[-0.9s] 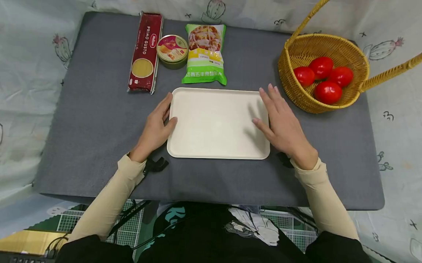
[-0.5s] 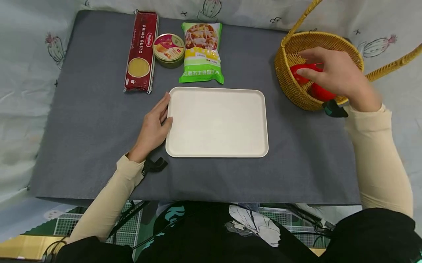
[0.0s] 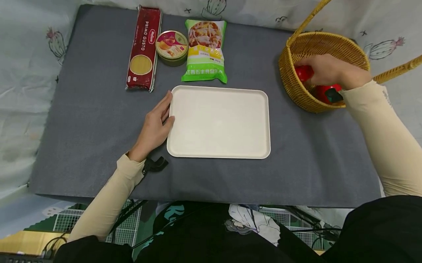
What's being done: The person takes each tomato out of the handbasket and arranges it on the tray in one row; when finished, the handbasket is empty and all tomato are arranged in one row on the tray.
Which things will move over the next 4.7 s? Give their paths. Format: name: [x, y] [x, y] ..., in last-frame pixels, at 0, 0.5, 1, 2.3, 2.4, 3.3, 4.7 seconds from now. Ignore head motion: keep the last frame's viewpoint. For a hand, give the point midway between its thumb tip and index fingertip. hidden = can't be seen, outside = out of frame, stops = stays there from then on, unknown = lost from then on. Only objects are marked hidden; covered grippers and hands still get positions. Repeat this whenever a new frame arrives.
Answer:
red tomato: [304, 72] [311, 51] [200, 120] [186, 119] stops
red tomato: [321, 69] [321, 69] [321, 69] [321, 69] [321, 69] [320, 67] [212, 119]
right hand: [301, 72] [306, 49] [197, 116] [316, 54] [322, 53] [318, 62] [206, 118]

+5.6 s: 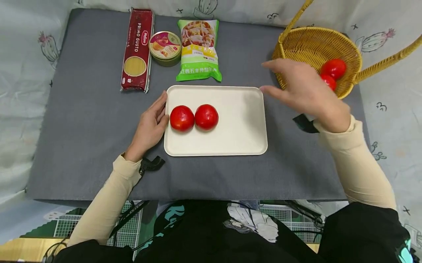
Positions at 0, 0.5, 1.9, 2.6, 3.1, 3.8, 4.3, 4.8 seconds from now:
red tomato: [334, 69] [334, 69] [308, 66] [230, 114] stops
red tomato: [326, 83] [326, 83] [326, 83] [326, 83] [326, 83] [326, 83] [325, 83] [332, 62]
right hand: [262, 75] [331, 53] [300, 65] [221, 114] [225, 111] [320, 74] [319, 80] [322, 63]

